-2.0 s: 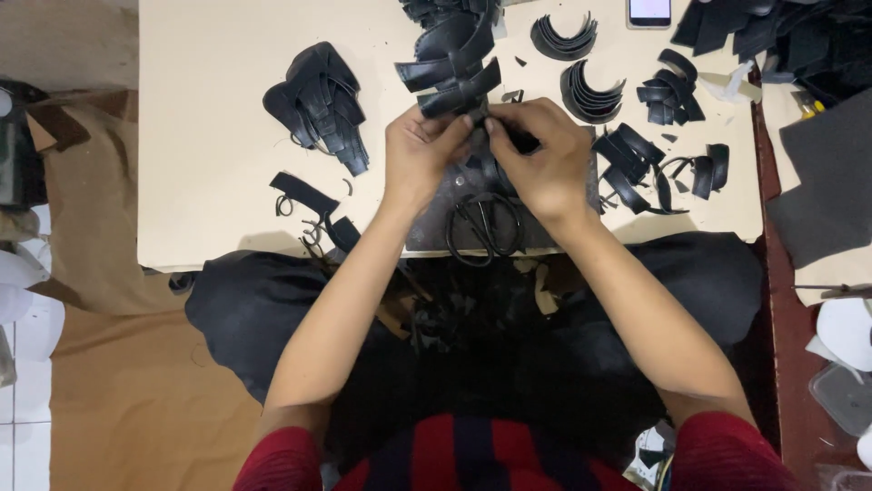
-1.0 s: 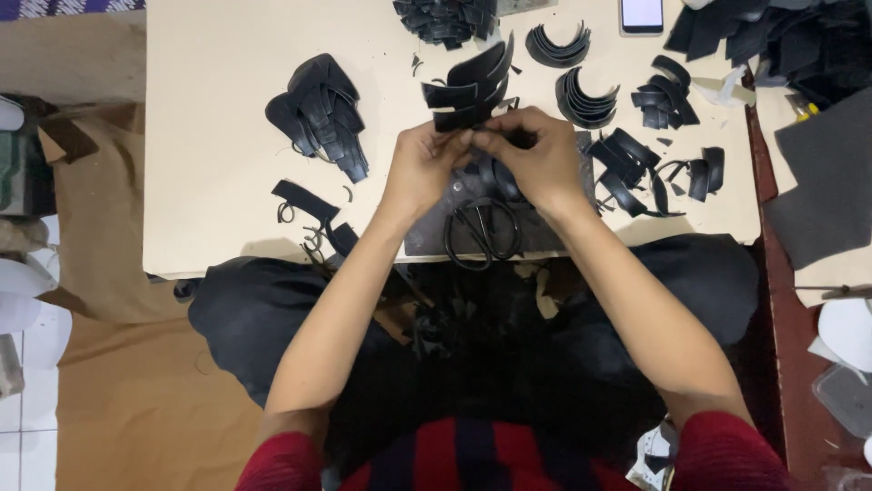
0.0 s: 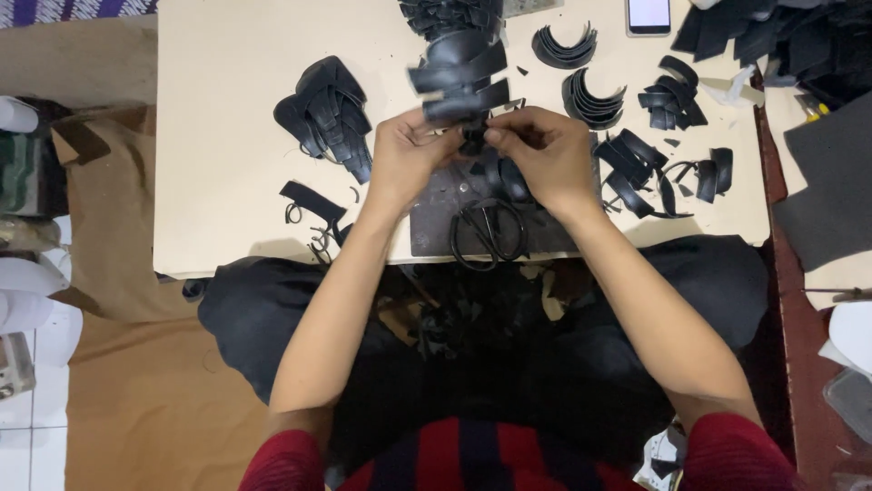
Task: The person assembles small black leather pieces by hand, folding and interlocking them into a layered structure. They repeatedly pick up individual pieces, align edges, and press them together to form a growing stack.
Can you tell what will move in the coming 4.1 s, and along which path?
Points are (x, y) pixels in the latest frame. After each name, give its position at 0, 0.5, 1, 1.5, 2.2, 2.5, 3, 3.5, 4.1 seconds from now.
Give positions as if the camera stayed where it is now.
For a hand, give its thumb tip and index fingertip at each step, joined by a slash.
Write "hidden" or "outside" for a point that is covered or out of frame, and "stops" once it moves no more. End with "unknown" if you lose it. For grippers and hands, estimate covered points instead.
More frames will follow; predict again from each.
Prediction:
woven black leather piece with cross strips: (462, 85) (485, 80) (475, 71) (488, 75) (457, 85) (467, 99) (467, 105) (462, 117) (463, 123)
left hand: (471, 128)/(460, 115) (469, 130)/(470, 119) (471, 122)/(470, 115) (462, 117)/(469, 112) (468, 112)/(465, 109) (464, 120)/(460, 121) (463, 125)/(459, 129) (475, 142)/(466, 136) (432, 103)/(432, 126)
right hand: (489, 132)/(491, 122) (506, 118)/(504, 102) (503, 123)/(506, 115) (510, 113)/(506, 111) (509, 118)/(494, 119) (493, 132)/(501, 127) (494, 134)/(502, 131) (471, 147)/(482, 138) (475, 138)/(485, 119)

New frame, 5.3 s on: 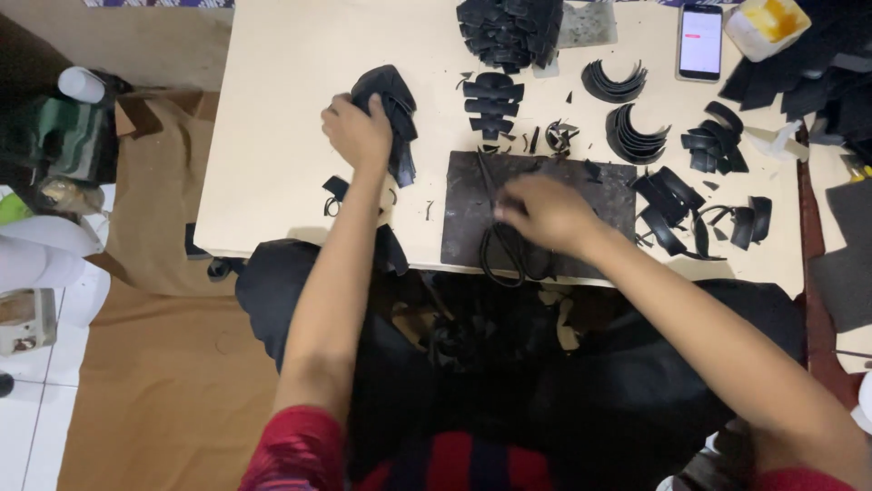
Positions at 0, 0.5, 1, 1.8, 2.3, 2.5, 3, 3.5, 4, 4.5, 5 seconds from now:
stack of tapered black leather pieces: (388, 116) (430, 124) (431, 142) (443, 140) (471, 162) (470, 162) (475, 168) (449, 151) stops
single tapered black leather piece: hidden hidden hidden hidden hidden hidden (558, 146) (548, 143) (529, 138) (506, 149) (515, 160)
left hand: (378, 102)/(354, 100) (458, 136)/(431, 100) (420, 114)/(378, 125) (431, 103)/(433, 118) (459, 153)/(437, 134) (450, 165)/(431, 148) (476, 167)/(449, 150) (509, 123)/(516, 114) (523, 139)/(520, 126) (508, 160)/(507, 155) (511, 163)/(513, 153)
right hand: (501, 212)/(505, 197) (510, 203)/(510, 195) (445, 111)/(474, 119) (440, 118)/(442, 120) (471, 168)/(487, 151) (486, 180)/(495, 163) (546, 161)/(552, 144) (545, 193)/(542, 133) (541, 176)/(557, 159) (515, 161)/(523, 150) (513, 166)/(522, 159)

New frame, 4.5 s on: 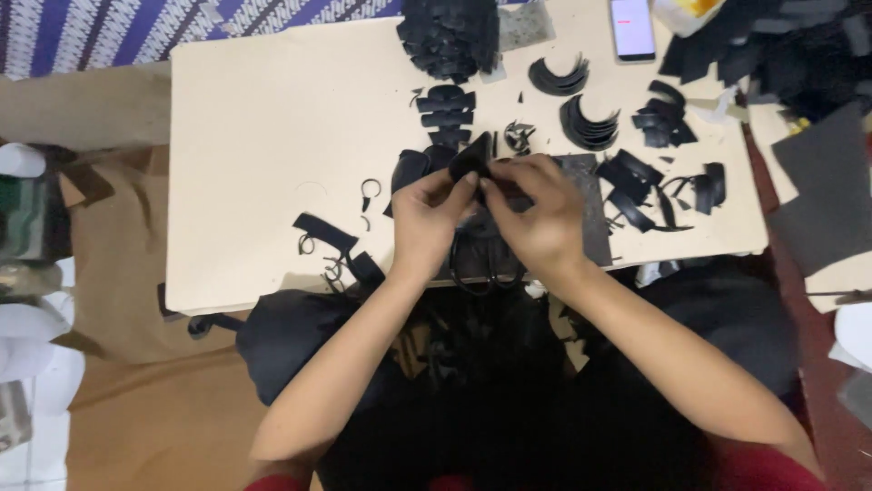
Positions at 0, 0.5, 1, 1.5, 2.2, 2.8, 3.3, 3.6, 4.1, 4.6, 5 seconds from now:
single tapered black leather piece: (474, 165) (485, 174) (488, 177) (501, 149) (472, 155) (492, 153) (489, 148) (490, 157) (487, 154) (478, 157) (486, 171)
curved black leather strip: hidden hidden hidden hidden hidden (589, 108) (526, 159) (525, 165) (520, 165) (517, 170) (521, 194)
left hand: (477, 175)/(476, 169) (482, 178)/(482, 169) (479, 183)/(481, 171) (488, 156)/(501, 143) (470, 154)/(467, 140) (492, 156)/(488, 140) (488, 158)/(490, 146) (491, 164)/(495, 152) (468, 170)/(474, 157) (476, 161)/(474, 153) (486, 170)/(488, 158)
right hand: (485, 176)/(491, 164) (484, 180)/(492, 172) (490, 188)/(495, 174) (505, 153)/(508, 151) (574, 142)/(579, 131) (574, 119)/(575, 112) (491, 163)/(500, 153) (491, 166)/(503, 162) (485, 171)/(495, 161) (483, 178)/(488, 157) (536, 184)/(497, 166)

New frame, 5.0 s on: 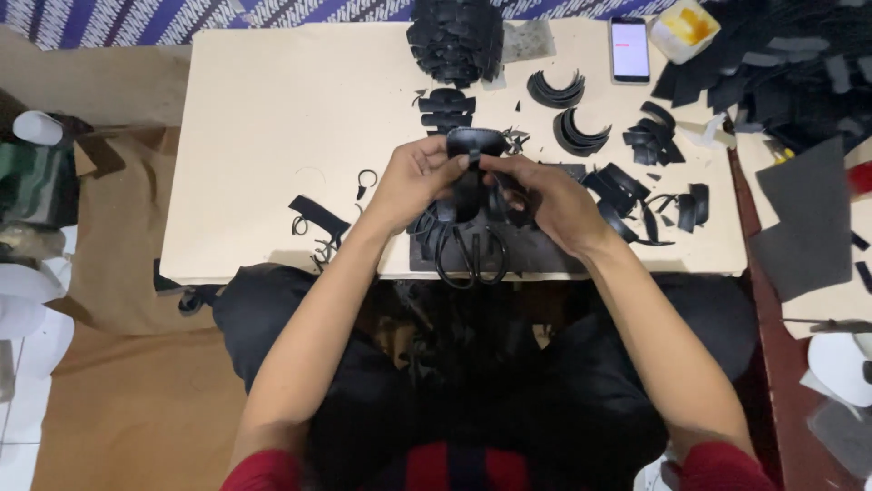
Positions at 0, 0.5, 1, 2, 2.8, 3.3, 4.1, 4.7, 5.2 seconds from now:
single tapered black leather piece: (471, 161) (487, 162) (508, 136) (502, 129) (505, 128) (527, 127) (533, 132) (523, 136) (525, 149)
curved black leather strip: (501, 184) (528, 180) (548, 154) (544, 139) (549, 137) (570, 142) (578, 136) (565, 136) (561, 153)
left hand: (472, 161)/(476, 150) (482, 159)/(483, 150) (498, 139)/(500, 129) (503, 129)/(501, 130) (506, 135)/(503, 135) (526, 129)/(508, 131) (530, 138)/(531, 125) (521, 141)/(526, 131) (532, 156)/(542, 144)
right hand: (515, 174)/(482, 157) (503, 184)/(498, 157) (521, 146)/(517, 131) (521, 131)/(522, 118) (518, 129)/(520, 128) (541, 130)/(545, 131) (548, 127)/(555, 120) (532, 130)/(537, 125) (529, 149)/(535, 147)

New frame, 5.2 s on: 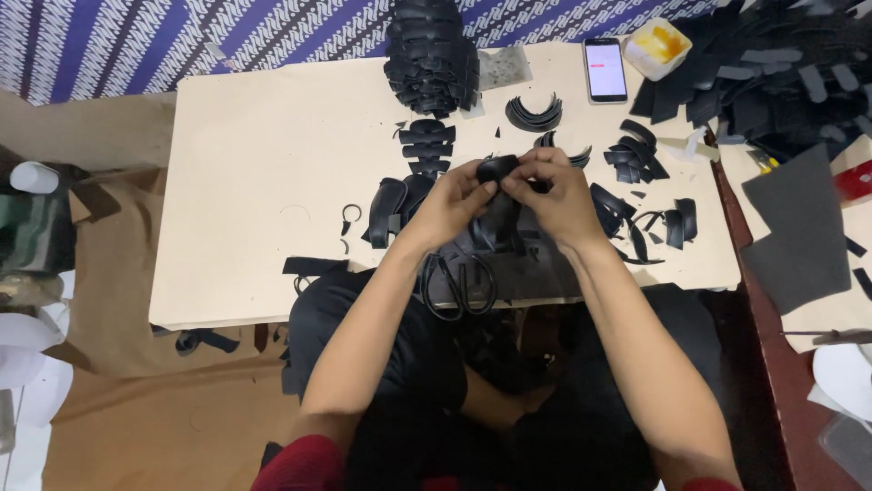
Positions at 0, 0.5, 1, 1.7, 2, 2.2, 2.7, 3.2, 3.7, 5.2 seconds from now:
single tapered black leather piece: (499, 181) (499, 180) (492, 182) (500, 179) (499, 181) (498, 184) (502, 185) (517, 181) (497, 165) (507, 163)
curved black leather strip: (534, 183) (521, 188) (528, 187) (539, 186) (531, 183) (534, 184) (531, 188) (535, 186) (520, 157) (517, 163)
left hand: (505, 188)/(514, 175) (492, 188)/(487, 193) (490, 189)/(484, 185) (498, 182)/(501, 182) (499, 195)/(503, 187) (503, 199)/(504, 186) (493, 187)/(493, 162) (506, 183)/(504, 174) (477, 151)/(478, 154) (487, 151)/(493, 164)
right hand: (503, 181)/(509, 178) (492, 188)/(504, 180) (497, 182)/(501, 182) (516, 179)/(520, 170) (520, 174)/(517, 174) (512, 181)/(513, 180) (512, 184)/(513, 179) (508, 185)/(517, 179) (552, 163)/(522, 161) (522, 166)/(539, 159)

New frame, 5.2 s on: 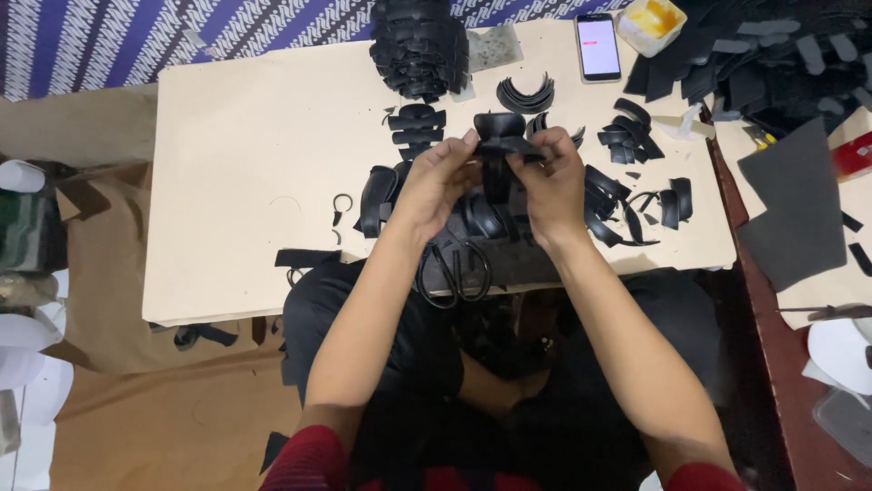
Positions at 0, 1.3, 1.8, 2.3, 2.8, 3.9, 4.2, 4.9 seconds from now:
single tapered black leather piece: (497, 147) (486, 147) (491, 155) (493, 158) (488, 158) (496, 169) (521, 177) (492, 145)
curved black leather strip: (507, 147) (499, 140) (497, 149) (491, 153) (493, 151) (498, 163) (522, 167) (492, 131)
left hand: (476, 136)/(482, 149) (475, 146)/(466, 151) (480, 152)/(468, 161) (489, 165)/(468, 148) (483, 151)/(477, 144) (486, 179)/(477, 169) (494, 164)/(491, 173) (466, 133)/(460, 137)
right hand: (513, 150)/(530, 142) (513, 156)/(509, 151) (507, 164)/(516, 146) (508, 160)/(516, 141) (505, 157)/(516, 153) (503, 158)/(518, 144) (545, 158)/(550, 153) (589, 245)/(608, 225)

